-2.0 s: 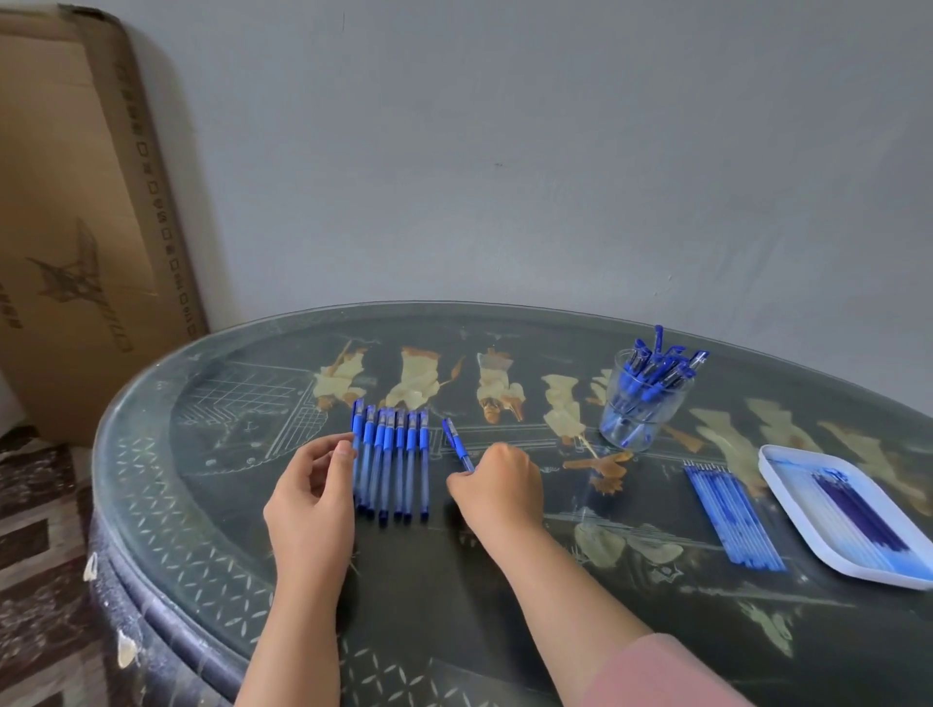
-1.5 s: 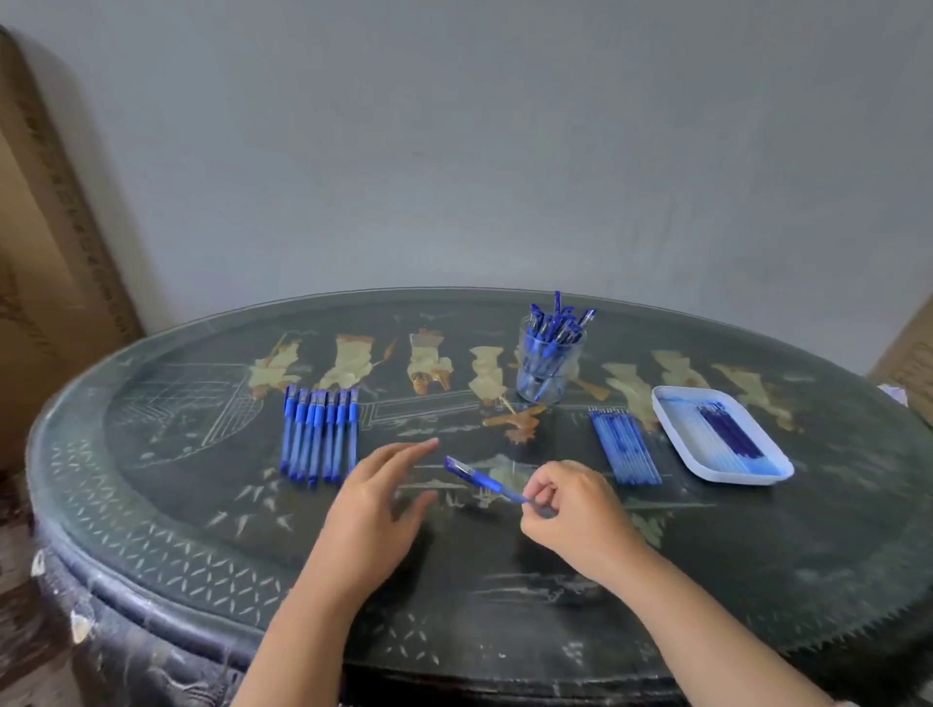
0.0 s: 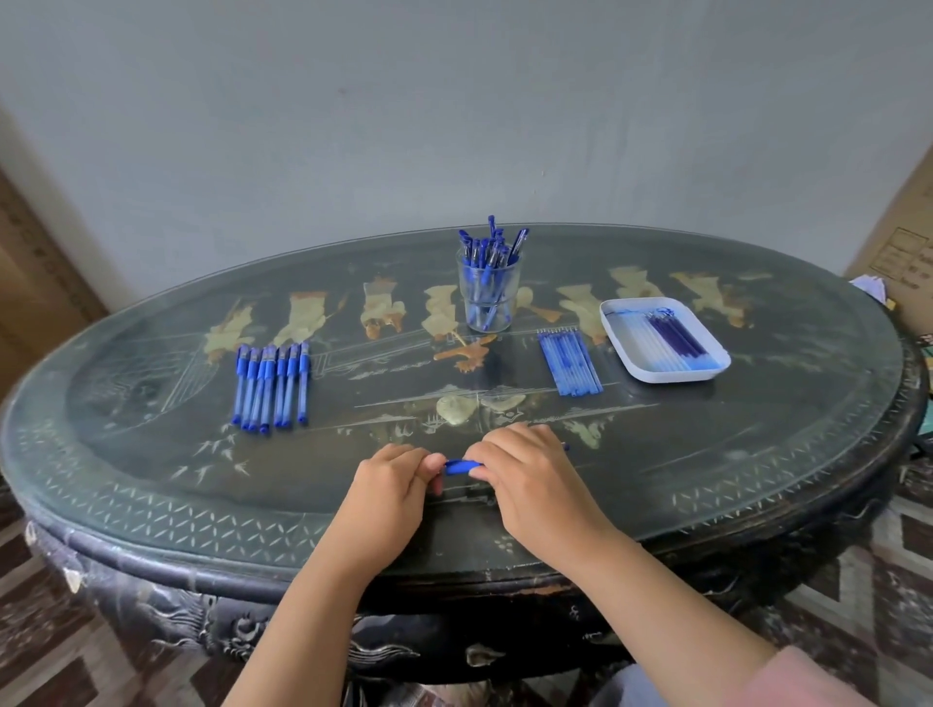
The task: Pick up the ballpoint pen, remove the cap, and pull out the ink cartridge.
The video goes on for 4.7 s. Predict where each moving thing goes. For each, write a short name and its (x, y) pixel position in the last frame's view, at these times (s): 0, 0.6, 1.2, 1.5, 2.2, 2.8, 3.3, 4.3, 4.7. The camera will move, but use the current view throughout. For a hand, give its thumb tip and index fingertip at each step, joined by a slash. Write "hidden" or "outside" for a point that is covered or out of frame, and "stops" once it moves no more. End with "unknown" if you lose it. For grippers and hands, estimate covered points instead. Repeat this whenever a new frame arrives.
blue-grip ballpoint pen barrel: (475, 468) (470, 465) (502, 435) (499, 439) (489, 446) stops
clear pen cap with blue clip: hidden (439, 468) (424, 435) (420, 445) hidden hidden (434, 440) stops
small metal pen tip cone: hidden hidden (462, 430) (461, 435) (455, 446) (452, 444) (455, 438) (439, 439) hidden
left hand: (434, 450)/(434, 496) (433, 446)/(429, 500) (416, 439)/(428, 454) (430, 450)/(431, 435) (456, 454)/(454, 451) (453, 443)/(453, 442) (459, 451)/(458, 431) (431, 424)/(433, 463) (422, 443)/(405, 457)
right hand: (480, 463)/(471, 467) (468, 471)/(464, 464) (501, 438)/(497, 439) (503, 441)/(497, 441) (491, 447)/(487, 446) stops

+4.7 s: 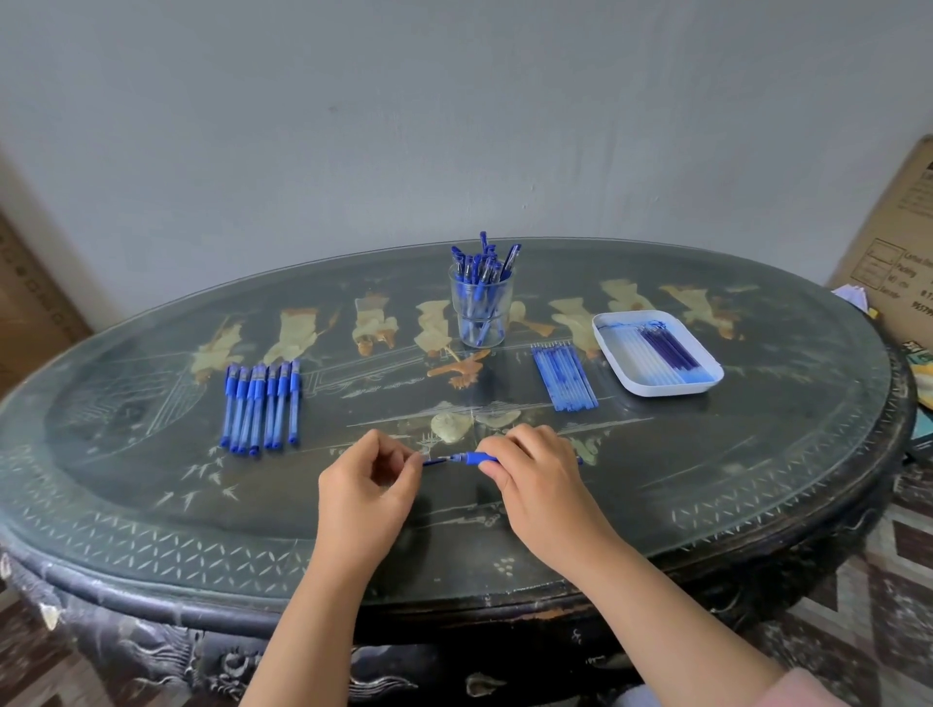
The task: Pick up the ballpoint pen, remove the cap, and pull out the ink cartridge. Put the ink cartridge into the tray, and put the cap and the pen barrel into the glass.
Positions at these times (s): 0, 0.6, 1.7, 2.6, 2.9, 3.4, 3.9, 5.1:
blue-grip ballpoint pen barrel: (485, 459) (484, 460) (487, 457) (489, 426) (475, 438) (468, 443) (461, 440) (351, 390)
light blue ink cartridge: hidden hidden hidden hidden (472, 363) (483, 365) (496, 339) (544, 370)
left hand: (418, 463)/(401, 479) (429, 462)/(406, 466) (399, 480)/(409, 470) (430, 474)/(417, 442) (486, 485)/(472, 466) (473, 485)/(465, 468) (457, 484)/(450, 464) (370, 413)/(357, 405)
right hand: (492, 463)/(483, 458) (493, 464)/(485, 461) (496, 459)/(487, 458) (488, 432)/(484, 426) (464, 422)/(465, 414) (478, 377)/(474, 383) (514, 289)/(502, 302) (534, 364)/(542, 362)

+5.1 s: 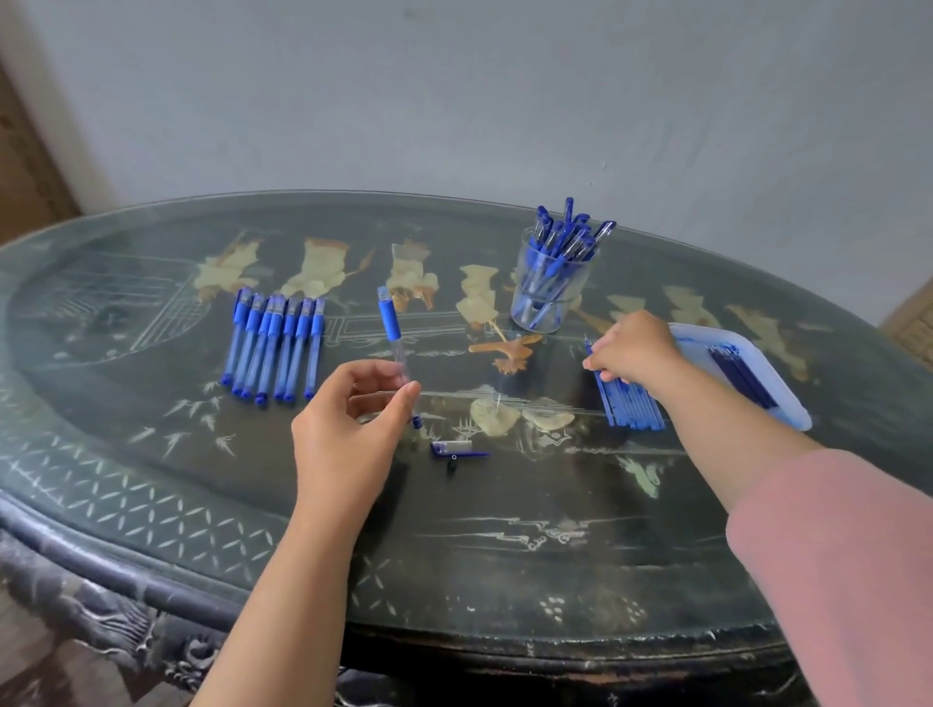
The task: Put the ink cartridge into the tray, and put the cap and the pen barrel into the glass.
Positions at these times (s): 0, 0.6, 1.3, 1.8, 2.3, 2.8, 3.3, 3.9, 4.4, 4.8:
blue-grip ballpoint pen barrel: (398, 354) (400, 354) (528, 406) (536, 414) (536, 413) (517, 407) (429, 397) (413, 396) (411, 394) (423, 399)
small metal pen tip cone: (452, 465) (452, 465) (452, 465) (452, 465) (452, 465) (452, 465) (452, 465) (452, 465) (444, 467) (477, 324)
dark blue ink cartridge: hidden hidden hidden (745, 377) (743, 341) (659, 260) (498, 227) (424, 318) (423, 326) (442, 333)
left hand: (415, 387)/(402, 374) (415, 387)/(404, 373) (531, 449)/(531, 435) (535, 456)/(537, 437) (535, 457)/(537, 438) (516, 449)/(516, 433) (431, 435)/(427, 419) (414, 431)/(415, 414) (413, 433)/(413, 414) (417, 436)/(421, 418)
right hand: (591, 365)/(599, 364) (628, 346)/(620, 345) (776, 408)/(761, 419) (764, 412)/(766, 411) (767, 374)/(758, 363) (609, 304)/(600, 304) (453, 299)/(450, 294) (419, 349)/(416, 343) (438, 464)/(449, 460) (480, 337)/(478, 328)

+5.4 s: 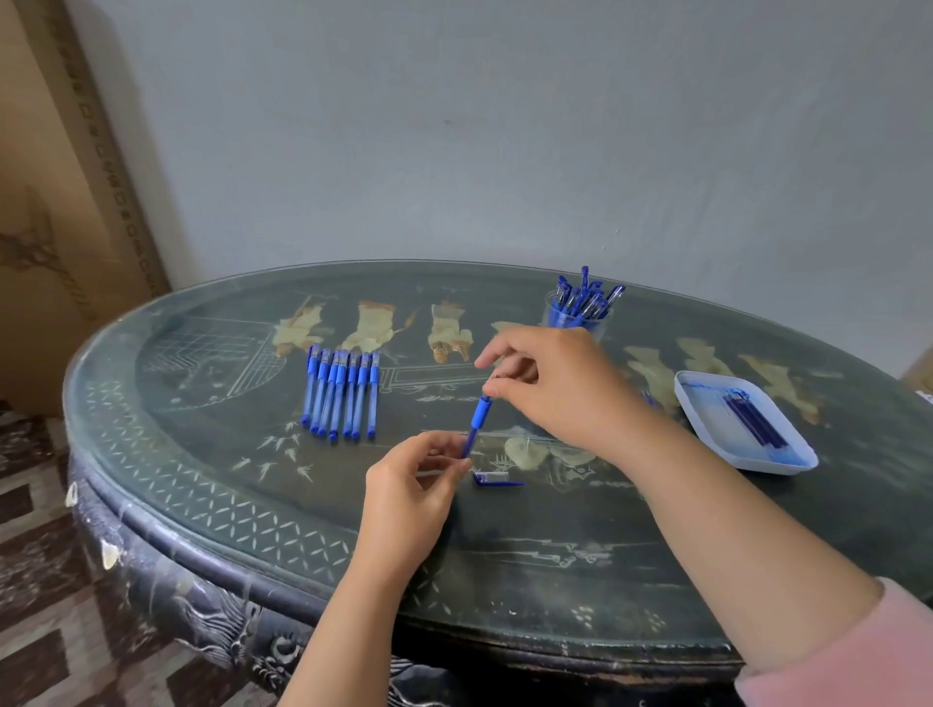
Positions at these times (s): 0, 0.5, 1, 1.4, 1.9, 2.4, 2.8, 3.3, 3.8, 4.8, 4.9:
clear pen cap with blue clip: (494, 478) (494, 478) (494, 478) (494, 478) (494, 478) (494, 478) (493, 475) (516, 328) (481, 357) (468, 369) (480, 368)
small metal pen tip cone: (491, 380) (486, 378) (482, 377) (485, 382) (480, 378) (483, 381) (469, 369) (475, 366) (478, 370) hidden hidden
right hand: (485, 388)/(477, 376) (459, 385)/(489, 378) (478, 383)/(467, 371) (467, 383)/(481, 381) (475, 387)/(467, 378) (471, 387)/(481, 394) (489, 484)/(480, 460) (516, 329)/(522, 313) (475, 351)/(478, 337) (461, 382)/(457, 360) (470, 386)/(465, 359)

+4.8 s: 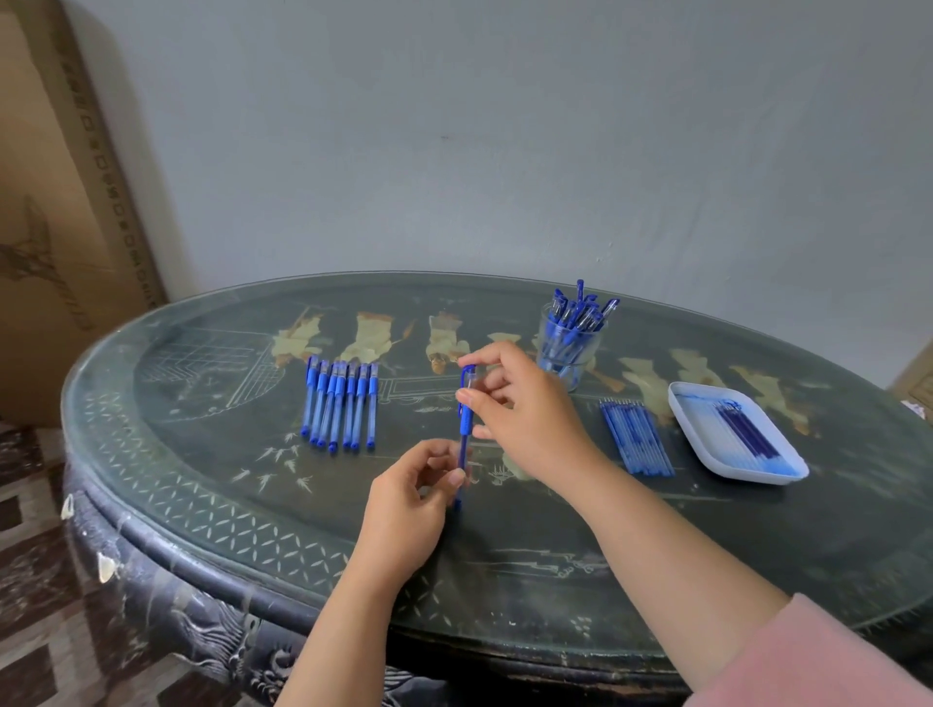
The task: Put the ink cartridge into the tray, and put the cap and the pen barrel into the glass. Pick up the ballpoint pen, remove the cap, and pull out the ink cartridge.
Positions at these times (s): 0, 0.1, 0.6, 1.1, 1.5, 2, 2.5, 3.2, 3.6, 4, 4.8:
blue-grip ballpoint pen barrel: (464, 445) (469, 439) (600, 257) (567, 312) hidden hidden hidden hidden hidden hidden hidden
clear pen cap with blue clip: (466, 380) (476, 381) (642, 215) (574, 285) hidden hidden hidden hidden hidden hidden hidden
blue-grip ballpoint pen barrel: (372, 411) (372, 411) (372, 411) (372, 411) (372, 411) (370, 398) (420, 389) (563, 519) (566, 526) (595, 500) (574, 508)
clear pen cap with blue clip: (373, 372) (373, 372) (373, 372) (373, 372) (373, 372) (371, 370) (395, 356) (506, 515) (516, 525) (496, 498) hidden
small metal pen tip cone: hidden hidden hidden hidden hidden hidden hidden hidden hidden (538, 486) (519, 501)
left hand: (453, 478)/(467, 462) (459, 472)/(472, 459) (313, 401)/(320, 391) (294, 398)/(301, 388) (293, 399)/(300, 389) (293, 401)/(299, 393) (305, 411)/(309, 396) (513, 529)/(522, 514) (519, 521)/(522, 542) (493, 495)/(501, 494) (519, 518)/(523, 500)
right hand: (461, 394)/(457, 373) (470, 398)/(465, 372) (639, 232)/(658, 203) (581, 275)/(578, 279) (548, 277)/(543, 276) (369, 408)/(376, 429) (425, 405)/(425, 415) (556, 521)/(538, 507) (549, 523)/(538, 526) (574, 510)/(571, 501) (565, 507)/(549, 497)

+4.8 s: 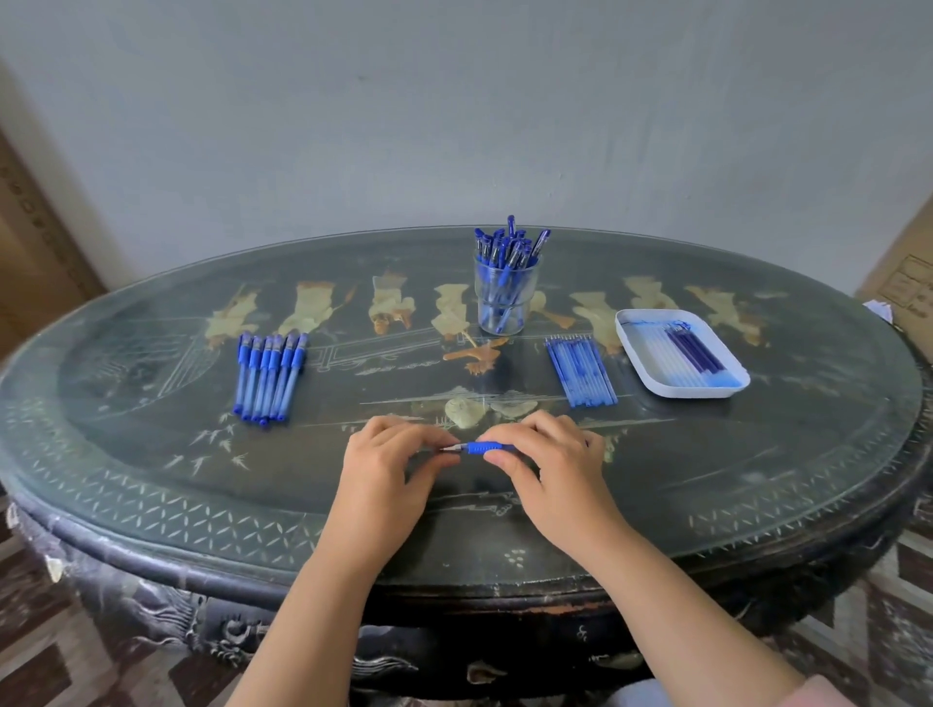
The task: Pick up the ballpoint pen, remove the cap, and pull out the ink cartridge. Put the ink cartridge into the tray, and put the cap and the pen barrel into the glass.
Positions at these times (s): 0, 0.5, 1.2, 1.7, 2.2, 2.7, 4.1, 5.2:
blue-grip ballpoint pen barrel: (504, 448) (499, 446) (501, 443) (497, 443) (507, 437) (512, 434) (472, 425) (361, 361)
small metal pen tip cone: (450, 449) (450, 445) (448, 440) (447, 440) (415, 428) hidden hidden (426, 455)
light blue ink cartridge: hidden hidden hidden hidden hidden hidden (492, 348) (564, 343)
left hand: (454, 465)/(454, 447) (455, 436)/(448, 452) (467, 454)/(451, 409) (449, 451)/(448, 438) (412, 434)/(419, 426) (427, 456)/(434, 438) (474, 457)/(470, 445) (371, 385)/(369, 375)
right hand: (494, 449)/(481, 441) (488, 448)/(478, 438) (490, 445)/(478, 434) (488, 446)/(480, 435) (498, 438)/(490, 421) (504, 436)/(493, 424) (473, 403)/(473, 393) (551, 328)/(555, 329)

